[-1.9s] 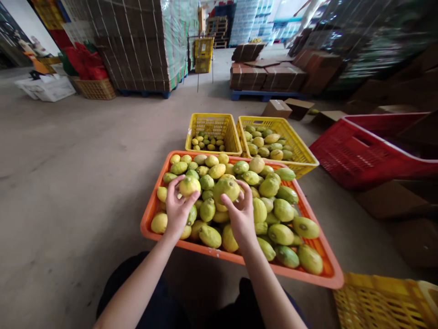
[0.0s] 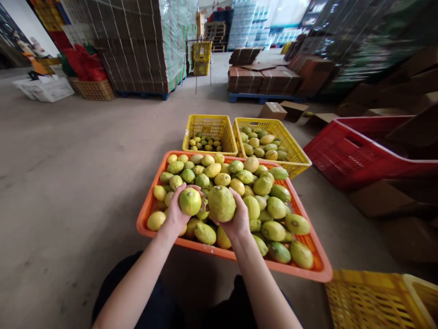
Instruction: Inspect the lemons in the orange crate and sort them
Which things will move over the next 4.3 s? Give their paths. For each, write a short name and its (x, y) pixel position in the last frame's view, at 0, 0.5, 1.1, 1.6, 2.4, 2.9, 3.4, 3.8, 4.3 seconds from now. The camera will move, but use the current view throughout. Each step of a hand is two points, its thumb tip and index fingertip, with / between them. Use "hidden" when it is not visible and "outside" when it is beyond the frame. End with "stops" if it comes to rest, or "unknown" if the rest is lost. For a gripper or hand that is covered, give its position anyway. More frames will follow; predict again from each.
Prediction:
small round yellow-green lemon: (190, 201) (191, 198) (191, 191) (192, 184) (195, 191) (210, 202) hidden hidden hidden
large bumpy yellow-green lemon: (222, 204) (220, 197) (222, 196) (222, 188) (227, 197) (264, 194) (274, 197) (247, 214) (278, 136)
left hand: (186, 182)/(193, 188) (181, 178)/(195, 184) (182, 186)/(197, 185) (201, 189)/(186, 177) (186, 181)/(199, 176) (204, 192)/(213, 195) (226, 153)/(225, 156) (170, 196)/(171, 197) (142, 209)/(143, 212)
right hand: (227, 186)/(219, 193) (231, 183)/(220, 188) (232, 181)/(215, 186) (209, 193)/(227, 180) (235, 183)/(223, 181) (275, 182)/(262, 176) (285, 183)/(270, 181) (250, 200)/(243, 201) (291, 133)/(286, 138)

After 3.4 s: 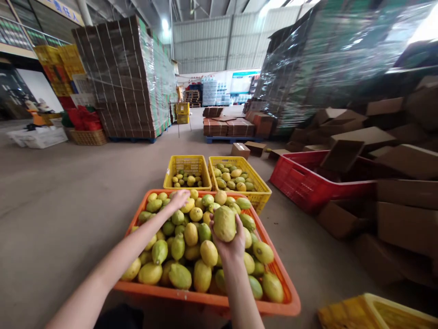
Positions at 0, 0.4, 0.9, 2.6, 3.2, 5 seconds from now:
large bumpy yellow-green lemon: (224, 224) (214, 246) (226, 175) stops
oval yellow-green lemon: (159, 251) (159, 251) (159, 251) hidden hidden (175, 233)
large pear-shaped yellow-green lemon: (177, 248) (177, 248) (177, 248) (180, 231) (199, 220) hidden
left hand: (192, 189)/(192, 192) (143, 233)/(146, 236) (114, 253)/(115, 258) (180, 210)/(176, 216) (180, 292)/(172, 276) (172, 235)/(176, 226)
right hand: (233, 211)/(224, 211) (214, 231)/(209, 232) (235, 172)/(233, 175) (182, 213)/(176, 212) (202, 207)/(195, 209) unknown

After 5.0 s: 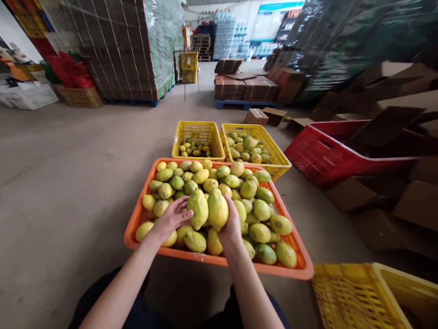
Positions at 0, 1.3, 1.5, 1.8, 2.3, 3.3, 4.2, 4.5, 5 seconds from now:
oval yellow-green lemon: (197, 208) (200, 214) (198, 210) (190, 202) (184, 204) (177, 208) (177, 199) (178, 199) (182, 194)
large pear-shaped yellow-green lemon: hidden (224, 216) (222, 212) (210, 205) (205, 208) (210, 210) (205, 203) (203, 201) (207, 195)
left hand: (194, 210)/(193, 198) (200, 230)/(199, 204) (200, 221)/(195, 198) (190, 197)/(191, 200) (188, 198)/(188, 192) (172, 191)/(182, 189) (170, 195)/(181, 192) (170, 190)/(177, 189) (193, 203)/(178, 186)

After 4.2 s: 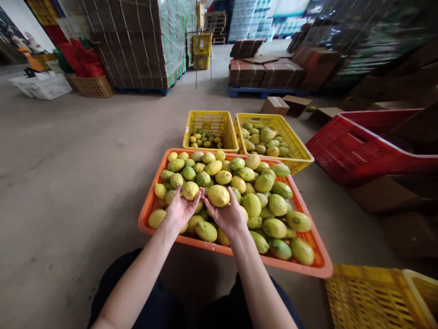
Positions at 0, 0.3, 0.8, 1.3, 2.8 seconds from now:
large pear-shaped yellow-green lemon: (218, 196) (217, 193) (222, 187) (222, 189) (226, 194)
left hand: (183, 185)/(193, 183) (183, 181)/(189, 180) (208, 194)/(192, 177) (198, 184)/(195, 179) (185, 176)/(188, 173)
right hand: (224, 184)/(215, 185) (221, 184)/(217, 186) (209, 193)/(226, 177) (213, 191)/(222, 180) (239, 185)/(226, 182)

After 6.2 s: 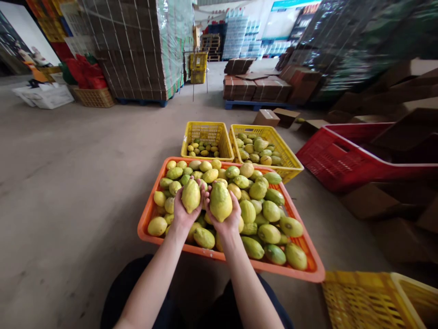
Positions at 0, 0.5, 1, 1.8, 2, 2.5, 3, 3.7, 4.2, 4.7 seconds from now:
oval yellow-green lemon: (191, 196) (197, 207) (217, 136) hidden hidden hidden hidden hidden hidden hidden
large pear-shaped yellow-green lemon: (220, 201) (233, 199) (251, 196) (234, 199) hidden hidden hidden hidden hidden hidden
ridged green lemon: (242, 181) (242, 181) hidden hidden hidden hidden hidden (325, 208) (297, 207) (271, 196)
pale yellow lemon: (210, 175) (210, 175) (210, 175) (210, 175) (210, 175) (210, 175) (210, 175) (210, 175) (219, 182) (214, 174)
left hand: (186, 185)/(191, 178) (194, 200)/(199, 193) (215, 139)/(211, 142) (167, 204)/(168, 205) (159, 202)/(160, 204) (167, 209)/(168, 211) (153, 216)/(156, 218) (210, 198)/(212, 202) (225, 189)/(225, 185) (215, 168)/(212, 164)
right hand: (226, 190)/(219, 185) (240, 189)/(235, 180) (258, 186)/(255, 180) (237, 187)/(236, 187) unknown

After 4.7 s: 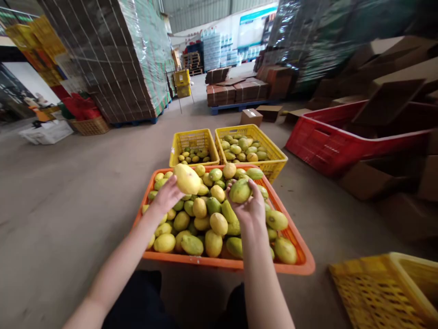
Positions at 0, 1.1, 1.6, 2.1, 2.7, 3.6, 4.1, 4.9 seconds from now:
ridged green lemon: (240, 191) (210, 202) (183, 215) (181, 216) (191, 206) (194, 212) (180, 205) (160, 204)
pale yellow lemon: (187, 179) (161, 206) (167, 218) (166, 214) (166, 210) (170, 214) (168, 217) (154, 229)
left hand: (181, 174)/(184, 171) (162, 205)/(165, 195) (159, 200)/(171, 207) unknown
right hand: (246, 178)/(243, 179) (211, 189)/(209, 189) (185, 203)/(182, 206) (184, 202)/(176, 208) (187, 193)/(189, 196) (191, 197)/(191, 198) (175, 201)/(178, 192) (145, 237)/(144, 216)

